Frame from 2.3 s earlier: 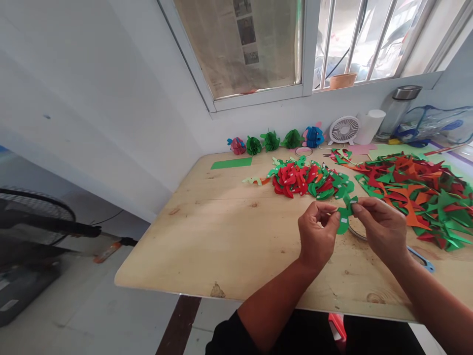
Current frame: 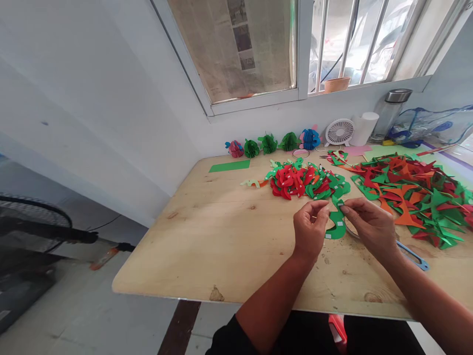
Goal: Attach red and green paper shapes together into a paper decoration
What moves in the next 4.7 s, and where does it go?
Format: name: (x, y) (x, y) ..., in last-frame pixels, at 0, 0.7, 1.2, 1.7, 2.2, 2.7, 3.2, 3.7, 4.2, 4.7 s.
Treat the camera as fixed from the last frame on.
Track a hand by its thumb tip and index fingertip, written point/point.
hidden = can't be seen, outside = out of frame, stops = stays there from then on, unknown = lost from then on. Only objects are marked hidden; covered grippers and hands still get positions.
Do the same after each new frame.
green paper cutout with tape squares: (337, 220) (335, 223) (334, 223) (334, 224) (334, 226) (330, 225) (336, 216) (348, 201) (346, 204) (334, 204)
left hand: (329, 209)/(331, 204) (333, 210)/(335, 209) (332, 208)/(337, 212) (330, 209)/(336, 214) (330, 209)/(335, 217) (326, 205)/(328, 214) (327, 204)/(333, 209) (349, 222)/(344, 212) (349, 223)/(347, 209) (330, 218)/(337, 206)
right hand: (342, 209)/(342, 210) (336, 213)/(336, 207) (336, 213)/(335, 205) (337, 214)/(333, 205) (336, 215)/(330, 205) (334, 215)/(328, 206) (340, 206)/(339, 213) (356, 198)/(352, 202) (351, 198)/(348, 200) (336, 207)/(337, 218)

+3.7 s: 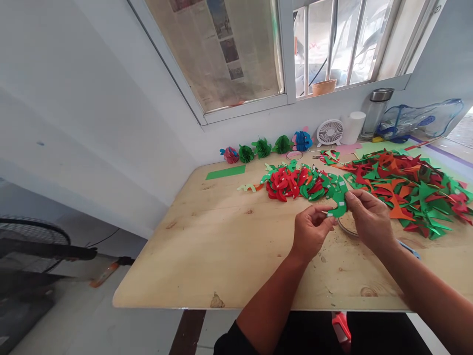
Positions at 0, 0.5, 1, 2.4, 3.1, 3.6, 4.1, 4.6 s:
green paper cutout with tape squares: (338, 199) (336, 201) (326, 203) stops
left hand: (339, 219)/(335, 210) (339, 220)/(338, 207) (323, 216)/(328, 204) (322, 215)/(325, 204) (319, 213)/(322, 205) (317, 213)/(322, 205) (316, 213)/(325, 205) (318, 215)/(327, 206)
right hand: (346, 195)/(343, 200) (341, 196)/(339, 198) (327, 206)/(329, 216) (335, 203)/(339, 212) (329, 207)/(331, 218) (330, 206)/(324, 213) (337, 198)/(332, 210) (334, 203)/(335, 212)

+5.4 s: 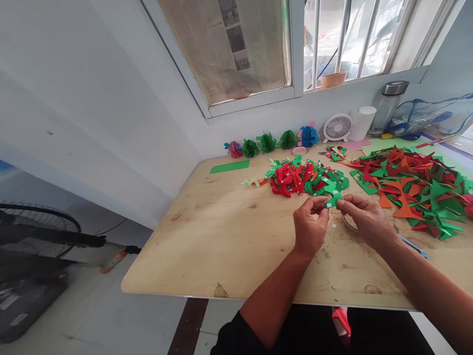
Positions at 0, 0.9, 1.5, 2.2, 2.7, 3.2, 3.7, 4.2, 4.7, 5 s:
left hand: (328, 211)/(330, 199) (329, 210)/(330, 202) (328, 207)/(328, 200) (327, 207)/(327, 199) (328, 209)/(328, 203) (327, 209)/(327, 203) (326, 205)/(324, 199) (327, 206)/(324, 199) (329, 209)/(325, 208) (328, 211)/(329, 204)
right hand: (336, 202)/(340, 210) (336, 204)/(344, 211) (338, 205)/(339, 209) (339, 201)/(340, 190) (338, 202)/(334, 201) (337, 204)/(335, 207) stops

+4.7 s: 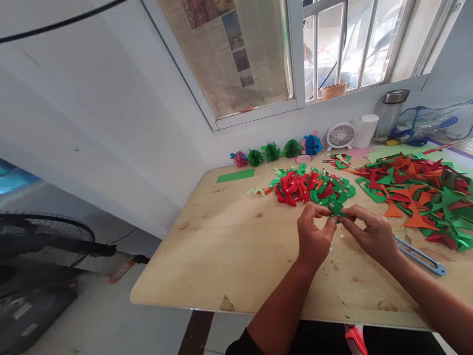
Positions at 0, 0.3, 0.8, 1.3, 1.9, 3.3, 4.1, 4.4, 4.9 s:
left hand: (336, 219)/(331, 217) (334, 220)/(335, 213) (332, 218)/(334, 217) (333, 219)/(339, 215) (334, 218)/(335, 213) (334, 215)/(328, 212) (333, 217)/(330, 215) (333, 217)/(330, 214) (331, 213)/(326, 207)
right hand: (341, 218)/(339, 218) (341, 217)/(340, 218) (340, 217)/(338, 218) (339, 217)/(338, 220) (339, 218)/(339, 223) (334, 220)/(338, 227) stops

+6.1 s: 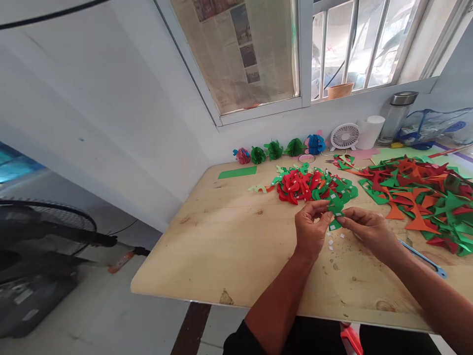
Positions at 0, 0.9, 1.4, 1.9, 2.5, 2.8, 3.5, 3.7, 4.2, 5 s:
green paper cutout with tape squares: (336, 213) (335, 216) (336, 216) (336, 217) (337, 222) (337, 224) stops

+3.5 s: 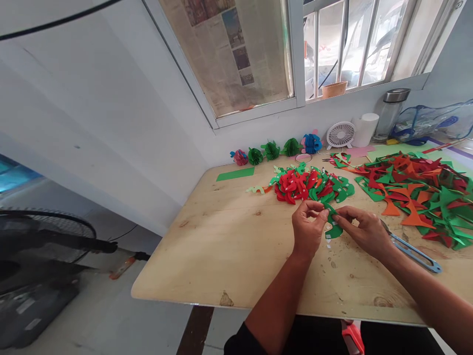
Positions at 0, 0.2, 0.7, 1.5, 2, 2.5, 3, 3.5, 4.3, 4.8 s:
green paper cutout with tape squares: (333, 223) (332, 223) (332, 224) (332, 225) (323, 215) (330, 211) stops
left hand: (328, 211)/(324, 208) (326, 211)/(324, 210) (325, 210)/(325, 210) (324, 207)/(326, 210) (316, 206)/(319, 208) (331, 214)/(334, 218) (332, 215)/(335, 219) (329, 211)/(332, 216) (330, 212)/(330, 215) (321, 207)/(319, 212)
right hand: (333, 218)/(332, 222) (333, 218)/(333, 224) (333, 218)/(334, 225) (332, 218)/(333, 226) (336, 213)/(335, 211) (335, 216)/(330, 217) (337, 216)/(330, 219) (337, 212)/(333, 217) (336, 213)/(334, 218) (342, 210)/(340, 215)

